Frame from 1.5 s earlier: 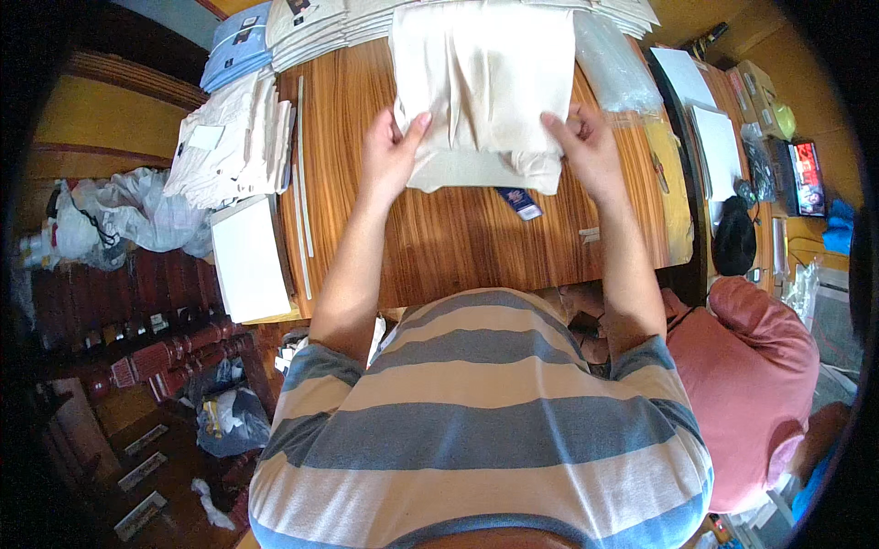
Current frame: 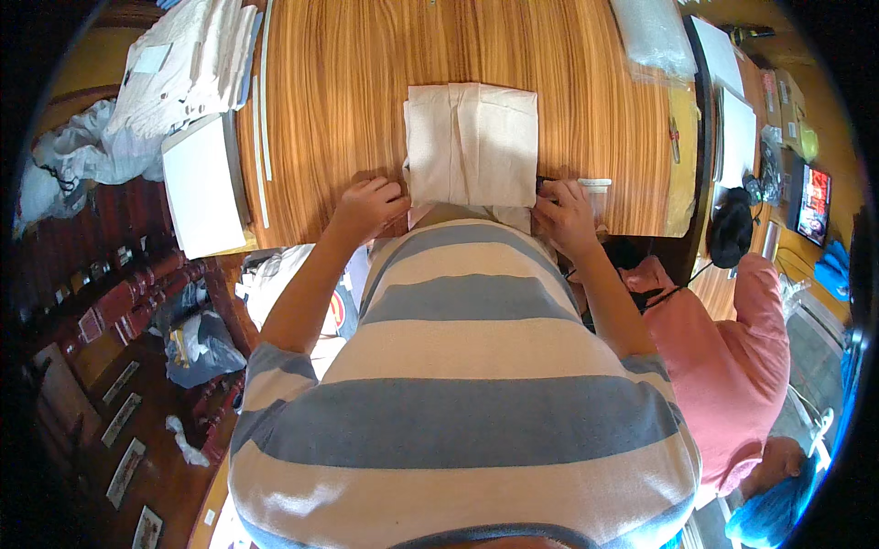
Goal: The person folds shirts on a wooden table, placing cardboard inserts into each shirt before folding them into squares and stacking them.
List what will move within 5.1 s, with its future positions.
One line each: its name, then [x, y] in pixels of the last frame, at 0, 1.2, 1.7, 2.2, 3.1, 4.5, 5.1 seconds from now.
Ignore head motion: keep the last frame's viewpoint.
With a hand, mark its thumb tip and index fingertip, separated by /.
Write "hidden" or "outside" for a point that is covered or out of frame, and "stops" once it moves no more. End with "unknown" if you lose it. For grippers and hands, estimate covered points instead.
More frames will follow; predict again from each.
cream shirt with hang tag: [471, 148] [468, 160] [472, 157] [473, 155] [483, 151] [472, 165] [476, 207]
left hand: [403, 209]/[405, 202] [406, 239]/[401, 236] [475, 196]/[464, 140] [486, 204]/[456, 136] [490, 199]/[469, 138] [442, 240]/[457, 179] [428, 242]/[451, 214]
right hand: [536, 208]/[534, 199] [530, 242]/[532, 234] [530, 235]/[534, 227] [456, 120]/[479, 119] [509, 87]/[527, 80] [518, 229]/[526, 197] [527, 253]/[532, 233]

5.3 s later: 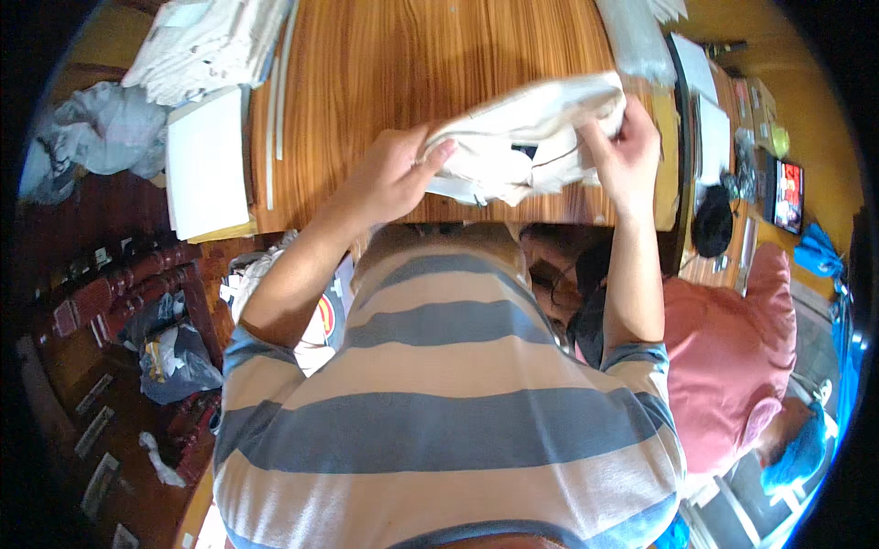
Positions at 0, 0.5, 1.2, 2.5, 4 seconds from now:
cream shirt with hang tag: [522, 140] [470, 132] [381, 58] [188, 19] [188, 19]
cream shirt with hang tag: hidden hidden hidden [256, 324] [232, 387]
left hand: [449, 152]/[458, 141] [383, 125]/[379, 138] [322, 27]/[301, 41] [333, 337]/[341, 336] [301, 430]/[268, 434]
right hand: [570, 116]/[580, 104] [538, 138]/[552, 148] [463, 87]/[469, 101] [351, 282]/[358, 283] [302, 427]/[295, 430]

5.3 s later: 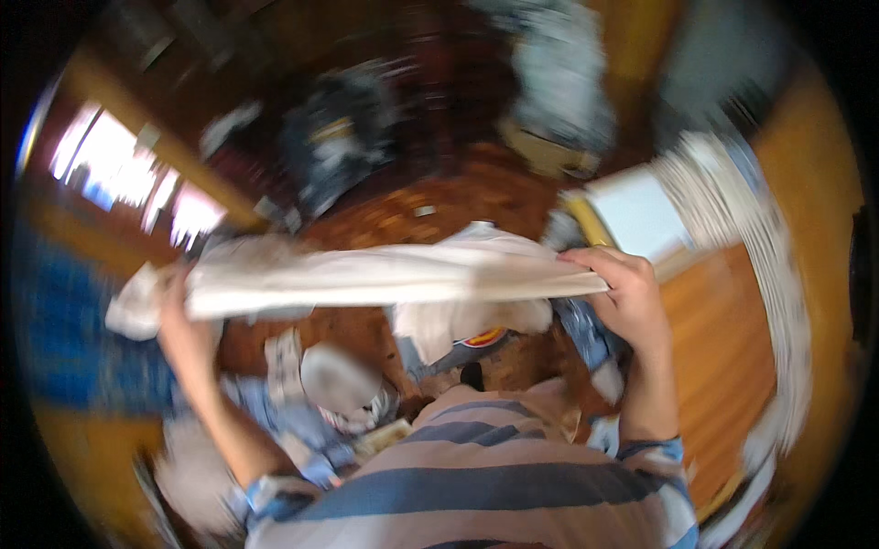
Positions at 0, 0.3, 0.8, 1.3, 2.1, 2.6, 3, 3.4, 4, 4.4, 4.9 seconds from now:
cream shirt with hang tag: [398, 274] [656, 425] [807, 344] [794, 338] [706, 362] [712, 367] [719, 370] [702, 365] [708, 373] [723, 378] [735, 343]
small thread snips: hidden hidden hidden [722, 486] [722, 486] [722, 486] [722, 486] [722, 486] [722, 486] [722, 486] [706, 501]
left hand: [195, 302]/[186, 270] [322, 186]/[338, 146] unknown
right hand: [582, 279]/[566, 259] [737, 522]/[738, 514] unknown

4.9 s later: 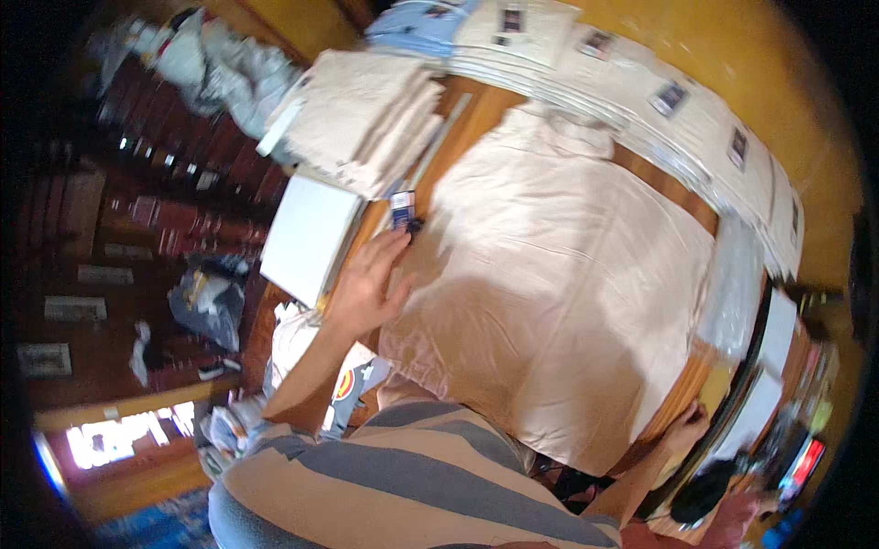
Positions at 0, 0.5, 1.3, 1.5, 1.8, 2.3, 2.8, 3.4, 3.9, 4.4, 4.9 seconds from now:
small thread snips: [695, 412] [655, 320] [308, 126] [304, 121] [303, 113] [302, 111] [297, 114] [302, 113] [301, 113] [362, 104] [672, 389]
left hand: [409, 276]/[406, 239] [316, 139]/[314, 130] [310, 118]/[309, 118] [315, 122]/[313, 120] [322, 131]/[319, 129] [327, 133]/[321, 130] [321, 130]/[316, 126] [318, 133]/[315, 130] [318, 137]/[314, 134] [302, 217]/[294, 210] [261, 262]/[260, 240]
right hand: [696, 401]/[702, 408] [656, 309]/[667, 306] [354, 140]/[370, 121] [344, 128]/[358, 116] [343, 124]/[353, 109] [342, 122]/[352, 108] [341, 126]/[345, 108] [341, 124]/[353, 107] [338, 122]/[354, 103] [408, 114]/[435, 91] [672, 381]/[685, 388]

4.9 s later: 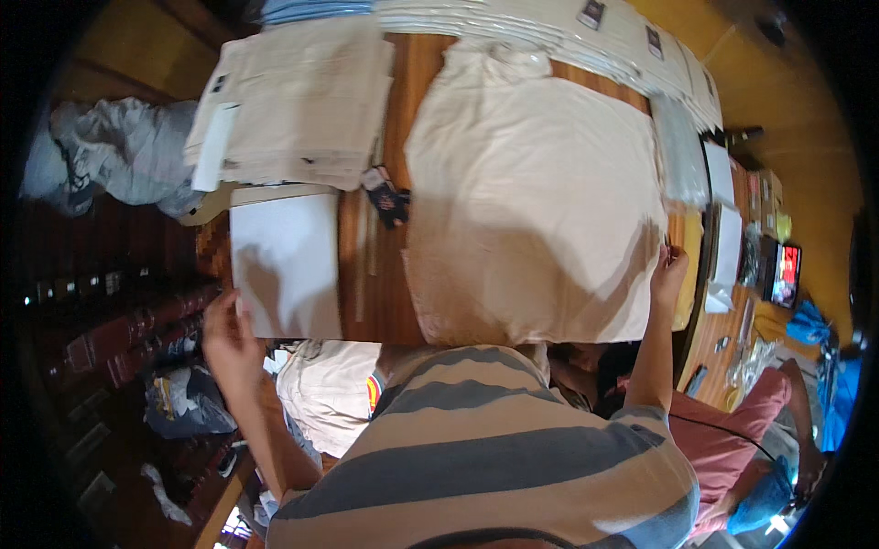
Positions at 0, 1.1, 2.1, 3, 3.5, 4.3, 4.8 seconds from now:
cream shirt with hang tag: [536, 206] [535, 219] [547, 250] stops
small thread snips: [668, 253] [679, 280] stops
cardboard insert sheet: [286, 266] [286, 266] [286, 266] [378, 275] [598, 275] [514, 222] [468, 228]
left hand: [243, 312]/[229, 287] [413, 249]/[394, 212] [436, 313]/[425, 282] [345, 376]/[342, 341] [502, 234]/[486, 196] [400, 279]/[394, 249] [394, 283]/[391, 252]
right hand: [663, 247]/[673, 249] [624, 299]/[640, 277] [574, 283]/[591, 253] [523, 293]/[507, 293] [636, 299]/[634, 287] [565, 253]/[560, 243] [518, 241]/[515, 233]

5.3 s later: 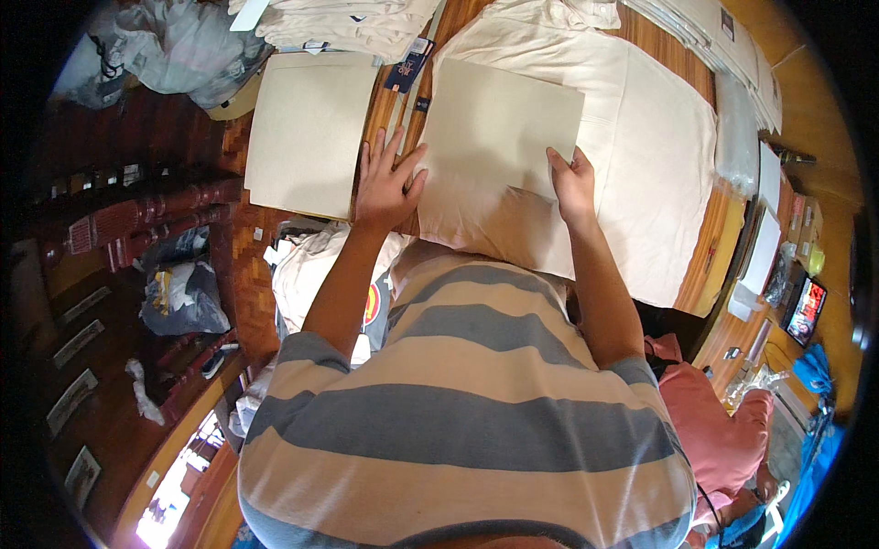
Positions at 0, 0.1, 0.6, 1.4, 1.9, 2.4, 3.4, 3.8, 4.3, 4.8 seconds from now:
cream shirt with hang tag: [591, 158] [591, 158] [591, 158] [575, 165] [581, 174] [603, 149] [605, 128] [611, 128] [587, 159] [579, 162]
left hand: [423, 173]/[423, 146] [421, 173]/[418, 145] [421, 175]/[423, 151] [450, 234]/[442, 218] [436, 255]/[436, 259] [542, 118]/[538, 97] [554, 107]/[557, 81] [564, 137]/[575, 116] [559, 202]/[575, 168] [434, 225]/[443, 165]
right hand: [549, 149]/[548, 145] [549, 144]/[547, 142] [543, 146]/[566, 140] [671, 293]/[666, 289] [686, 298]/[676, 288] [634, 194]/[633, 187] [694, 183]/[695, 183] [663, 181]/[681, 169] [668, 232]/[687, 221] [479, 240]/[478, 221]

